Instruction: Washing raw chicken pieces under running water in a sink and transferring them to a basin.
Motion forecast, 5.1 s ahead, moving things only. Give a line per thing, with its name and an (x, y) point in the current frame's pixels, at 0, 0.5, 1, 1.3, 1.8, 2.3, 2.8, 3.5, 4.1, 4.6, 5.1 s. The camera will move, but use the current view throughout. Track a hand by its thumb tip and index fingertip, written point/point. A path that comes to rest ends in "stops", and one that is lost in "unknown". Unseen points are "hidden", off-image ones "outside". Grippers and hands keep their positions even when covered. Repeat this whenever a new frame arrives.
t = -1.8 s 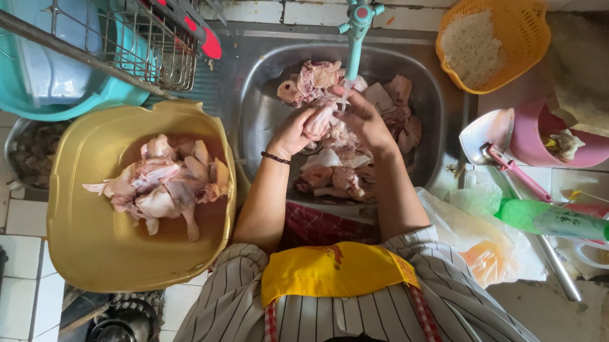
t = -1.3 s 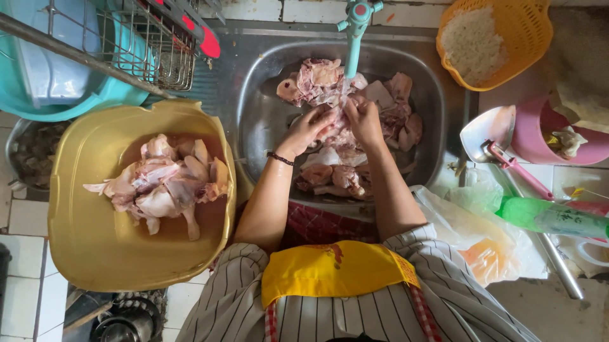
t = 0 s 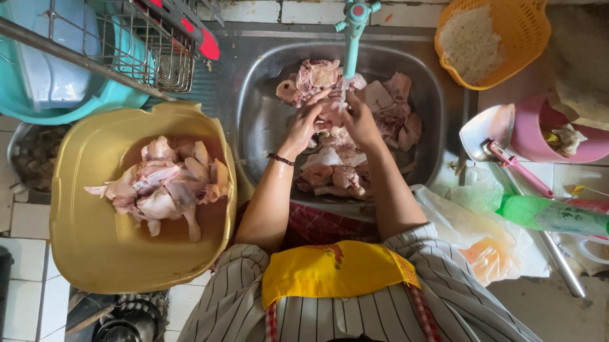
raw chicken chunk with skin: (331, 111) (326, 112) (323, 112) (330, 114) (329, 116) (323, 119) (322, 114) (318, 110) (316, 110) (327, 107) (335, 110)
left hand: (324, 106)/(327, 89) (336, 116)/(322, 110) (330, 113)/(325, 103) (328, 116)/(321, 101) (321, 124)/(322, 109) (314, 101)/(320, 108) (316, 98)/(317, 100) (306, 100)/(312, 98) (298, 100)/(308, 106) (318, 108)/(319, 104) (334, 117)/(332, 122)
right hand: (337, 112)/(336, 108) (333, 98)/(334, 104) (344, 96)/(340, 106) (334, 105)/(339, 104) (344, 102)/(342, 104) (333, 109)/(337, 109) (314, 122)/(321, 115) (312, 120)/(321, 113) (326, 117)/(333, 121) (339, 100)/(340, 105) (336, 100)/(333, 99)

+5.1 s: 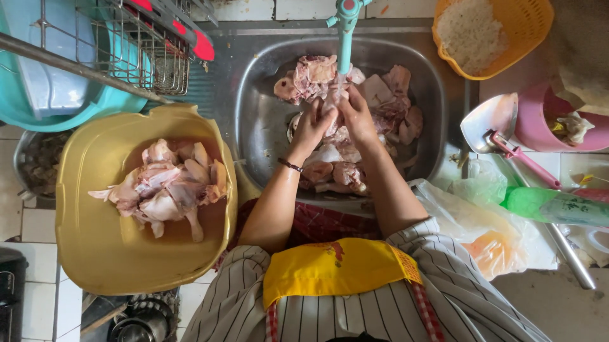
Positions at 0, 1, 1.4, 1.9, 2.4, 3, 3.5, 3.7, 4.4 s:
raw chicken chunk with skin: (332, 103) (323, 126) (324, 123) (320, 121) (322, 120) (255, 105) (132, 238) stops
raw chicken drumstick: (326, 155) (326, 155) (326, 155) (326, 155) (326, 155) (326, 155) (315, 88) (327, 75) (329, 90)
left hand: (331, 110)/(330, 116) (315, 122)/(320, 121) (325, 127)/(329, 111) (319, 118)/(323, 102) (321, 123)/(320, 100) (256, 107)/(257, 86) (221, 94)/(213, 67) (329, 85)/(323, 82) (310, 100)/(317, 100)
right hand: (333, 93)/(331, 91) (328, 103)/(334, 107) (328, 106)/(330, 105) (329, 103)/(328, 96) (327, 101)/(330, 92) (321, 140)/(314, 137) (312, 92)/(321, 90) (334, 69)/(334, 68) (323, 92)/(328, 84)

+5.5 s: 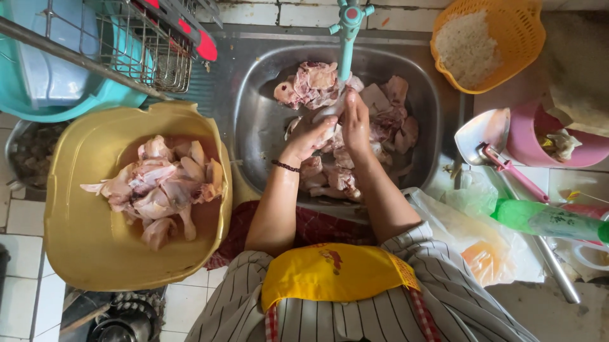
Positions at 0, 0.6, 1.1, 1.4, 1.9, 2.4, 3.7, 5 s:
raw chicken drumstick: (330, 114) (323, 99) (325, 108) (329, 115) (330, 112) (333, 121) (320, 119) (325, 123)
left hand: (335, 118)/(337, 114) (312, 99)/(305, 90) (316, 108)/(316, 102) (323, 129)/(321, 122) (322, 128)/(318, 107) (324, 130)/(320, 106) (313, 103)/(324, 114) (327, 126)/(321, 107)
right hand: (350, 93)/(336, 93) (326, 111)/(329, 104) (322, 99)/(333, 94) (346, 91)/(331, 97) (350, 91)/(339, 94) (341, 89)/(342, 101) (336, 96)/(335, 96) (339, 96)/(334, 107)

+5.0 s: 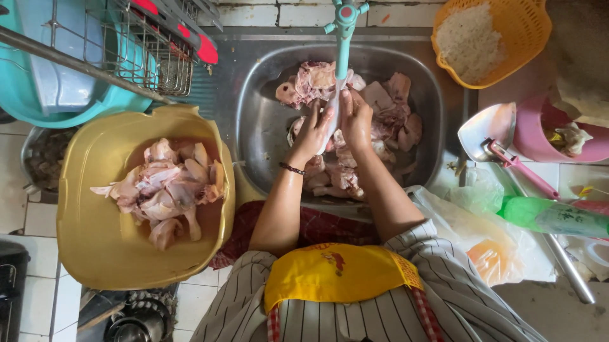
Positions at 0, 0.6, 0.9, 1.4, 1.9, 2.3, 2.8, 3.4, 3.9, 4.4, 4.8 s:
raw chicken drumstick: (329, 119) (322, 112) (325, 114) (325, 113) (326, 111) (322, 115) (325, 113) (326, 119) (323, 118) (319, 110) (324, 109)
left hand: (332, 122)/(326, 102) (323, 102)/(326, 89) (320, 100)/(330, 86) (323, 107)/(327, 92) (322, 109)/(328, 95) (321, 111)/(321, 98) (323, 109)/(325, 91) (323, 114)/(330, 116) (323, 112)/(325, 93) (313, 104)/(317, 98) (319, 104)/(324, 98)
right hand: (343, 92)/(338, 103) (330, 94)/(331, 101) (346, 94)/(338, 103) (339, 96)/(336, 113) (340, 95)/(337, 112) (326, 100)/(329, 107) (334, 96)/(336, 103) (342, 95)/(348, 99) (325, 107)/(337, 105) (319, 108)/(334, 104) (340, 95)/(338, 100)

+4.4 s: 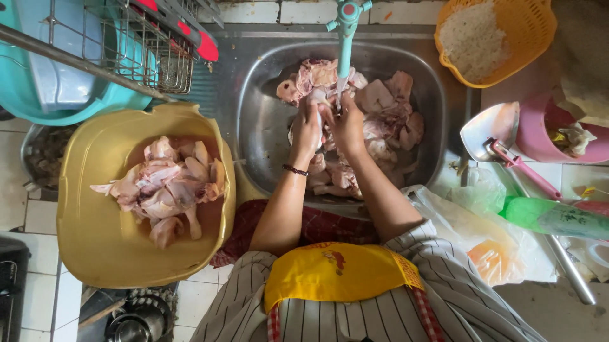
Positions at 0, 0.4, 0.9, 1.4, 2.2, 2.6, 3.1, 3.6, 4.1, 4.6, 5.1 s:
left hand: (316, 102)/(319, 96) (321, 102)/(327, 96) (317, 101)/(322, 98) (308, 99)/(322, 105) (312, 99)/(324, 117) (313, 99)/(331, 111) (338, 130)/(327, 107) (335, 129)/(329, 124) (330, 126)/(325, 124) (327, 122)/(321, 122) (332, 124)/(324, 126)
right hand: (321, 106)/(337, 102) (343, 93)/(341, 99) (329, 101)/(334, 100) (324, 103)/(330, 106) (334, 97)/(340, 99) (334, 95)/(345, 98) (325, 105)/(338, 102) (336, 95)/(346, 98) (327, 101)/(335, 101) (331, 98)/(340, 102) (344, 90)/(348, 94)

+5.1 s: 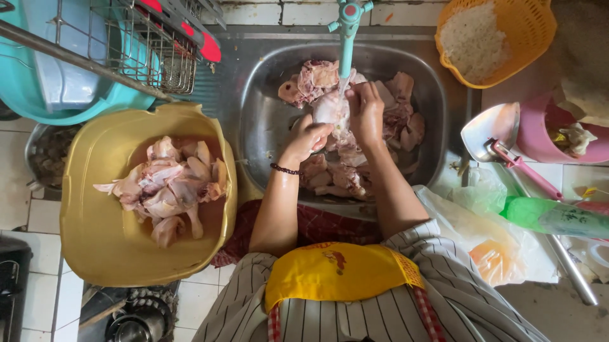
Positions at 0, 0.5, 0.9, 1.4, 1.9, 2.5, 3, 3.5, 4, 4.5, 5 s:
raw chicken drumstick: (328, 111) (326, 113) (329, 114) (328, 108) (335, 114) (332, 128) (316, 126) (321, 123) (319, 123) (321, 124) (325, 121)
left hand: (333, 126)/(325, 128) (335, 128)/(328, 128) (339, 131)/(335, 127) (336, 131)/(320, 113) (342, 128)/(333, 100) (320, 102)/(327, 102) (303, 98)/(312, 100) (330, 132)/(327, 102) (329, 132)/(327, 103) stops
right hand: (344, 92)/(348, 96) (338, 97)/(347, 100) (333, 104)/(339, 105) (320, 110)/(330, 97) (346, 86)/(336, 99) (342, 95)/(338, 106) (321, 114)/(328, 111) (330, 101)/(335, 105) (323, 105)/(335, 111) (325, 104)/(331, 104) (337, 98)/(342, 100)

